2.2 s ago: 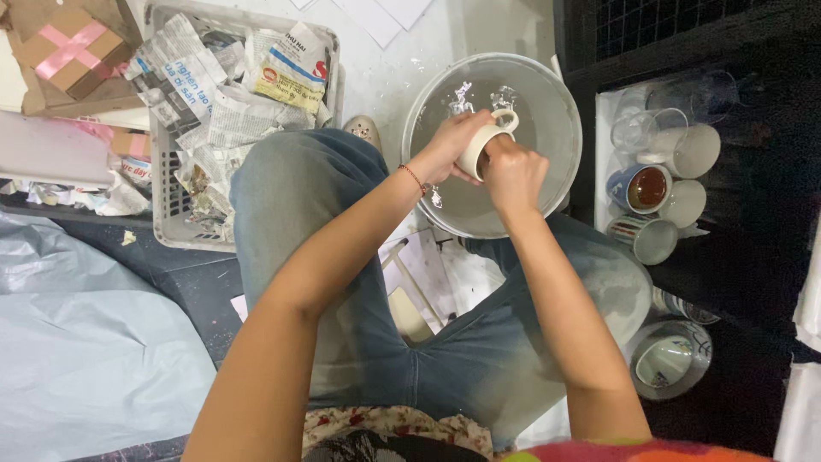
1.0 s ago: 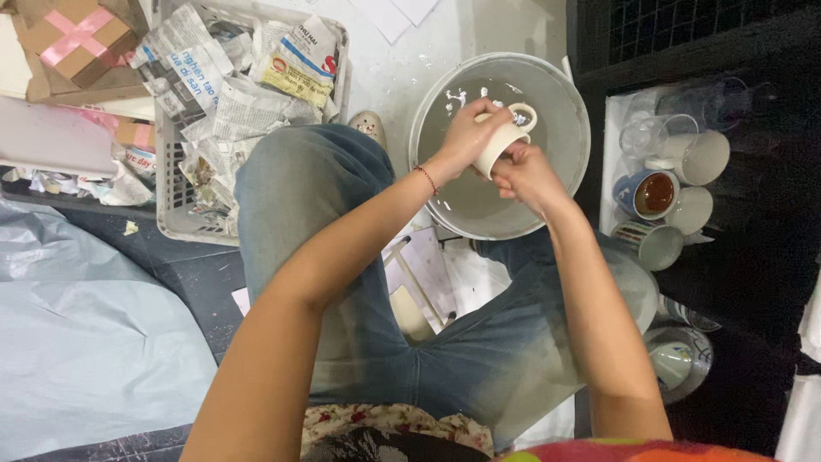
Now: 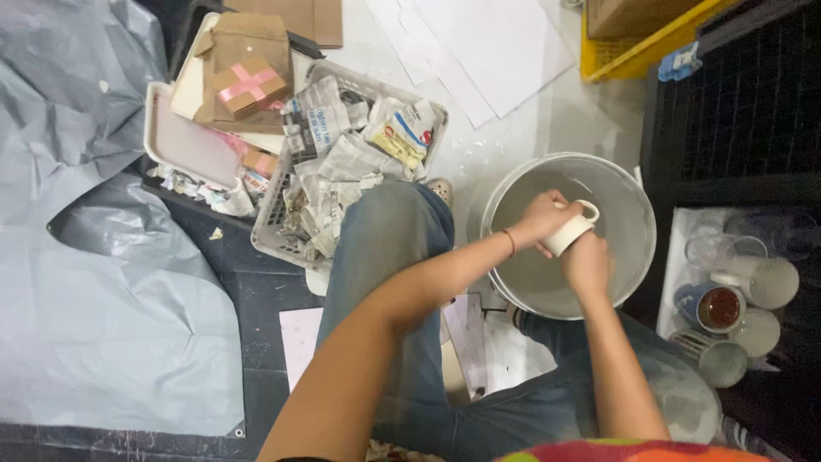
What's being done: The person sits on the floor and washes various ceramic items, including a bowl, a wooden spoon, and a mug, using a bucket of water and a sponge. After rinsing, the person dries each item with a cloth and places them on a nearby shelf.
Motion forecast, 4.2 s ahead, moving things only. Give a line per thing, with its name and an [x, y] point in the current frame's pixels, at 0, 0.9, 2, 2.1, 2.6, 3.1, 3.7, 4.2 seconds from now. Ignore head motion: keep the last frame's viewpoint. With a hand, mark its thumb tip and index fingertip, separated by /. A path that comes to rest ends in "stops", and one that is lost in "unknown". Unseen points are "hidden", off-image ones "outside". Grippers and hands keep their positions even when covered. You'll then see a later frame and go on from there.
cream ceramic mug with blue pattern: [568, 228] [613, 238] [594, 236] [592, 241] [595, 243] [605, 245] [621, 249] [626, 258]
small gray scrubbing sponge: hidden hidden hidden hidden hidden [680, 259] [660, 257] hidden
left hand: [579, 208]/[570, 209] [635, 218]/[624, 202] [606, 211]/[608, 216] [610, 215]/[610, 220] [611, 216]/[611, 223] [601, 210]/[617, 231] [637, 211]/[637, 239] [650, 240]/[633, 251]
right hand: [565, 243]/[566, 238] [587, 231]/[588, 218] [574, 255]/[570, 250] [583, 258]/[588, 254] [578, 262]/[575, 257] [684, 266]/[689, 264] [644, 269]/[658, 259] [615, 269]/[620, 265]

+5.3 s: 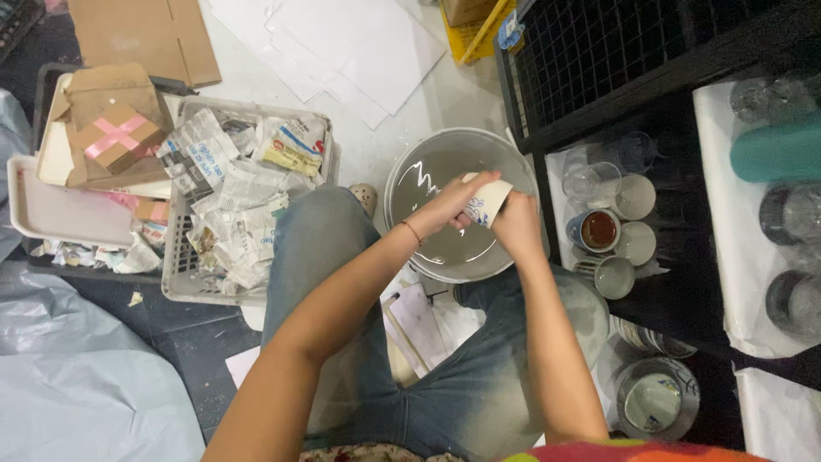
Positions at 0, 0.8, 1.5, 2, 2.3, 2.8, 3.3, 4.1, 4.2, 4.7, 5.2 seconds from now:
cream ceramic mug with blue pattern: [485, 199] [491, 196] [489, 189] [492, 187] [494, 180] [488, 186] [489, 179] [448, 212] [449, 207] [461, 177] [471, 199]
small gray scrubbing sponge: hidden hidden hidden hidden [554, 193] [530, 197] [521, 186] [469, 236] [468, 225] [505, 200] hidden
left hand: [495, 169]/[491, 188] [499, 172]/[489, 180] [498, 165]/[483, 171] [498, 160]/[493, 166] [482, 144]/[502, 164] [480, 144]/[507, 161] [506, 178]/[488, 159] [453, 214]/[434, 191] [461, 208]/[438, 183] [462, 144]/[466, 168] [475, 164]/[481, 196]
right hand: [485, 204]/[487, 197] [485, 216]/[484, 213] [493, 205]/[494, 198] [493, 202]/[480, 194] [558, 190]/[552, 179] [543, 194]/[538, 185] [530, 189]/[531, 183] [470, 234]/[467, 240] [475, 222]/[471, 227] [516, 194]/[504, 197] [487, 220]/[485, 211]

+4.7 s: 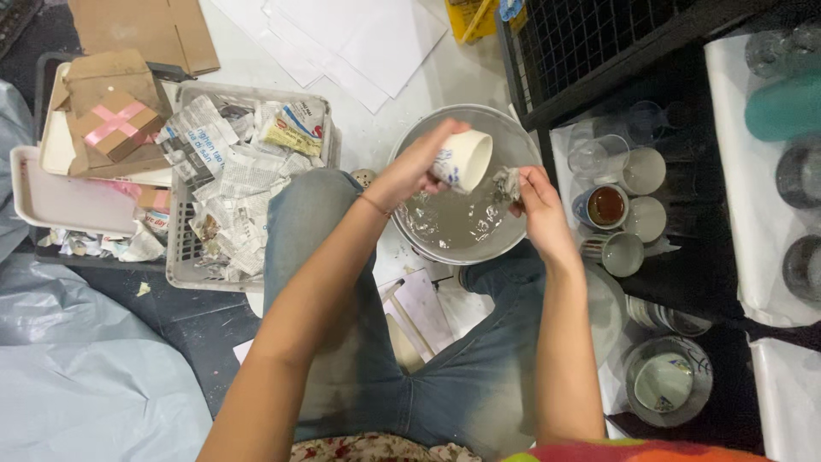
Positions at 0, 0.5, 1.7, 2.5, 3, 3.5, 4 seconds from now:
cream ceramic mug with blue pattern: [462, 159] [471, 181] [476, 179] [475, 176] [482, 176] [480, 179] [491, 171]
left hand: [462, 125]/[467, 151] [475, 145]/[482, 178] [484, 151]/[478, 164] [482, 151]/[476, 162] [489, 153]/[482, 162] [488, 152]/[486, 158] [500, 158]/[491, 153]
right hand: [519, 176]/[507, 180] [487, 203]/[485, 194] [476, 201]/[476, 189] [480, 194]/[480, 189] [479, 193]/[476, 191] [487, 189]/[491, 192] [483, 190]/[480, 182]

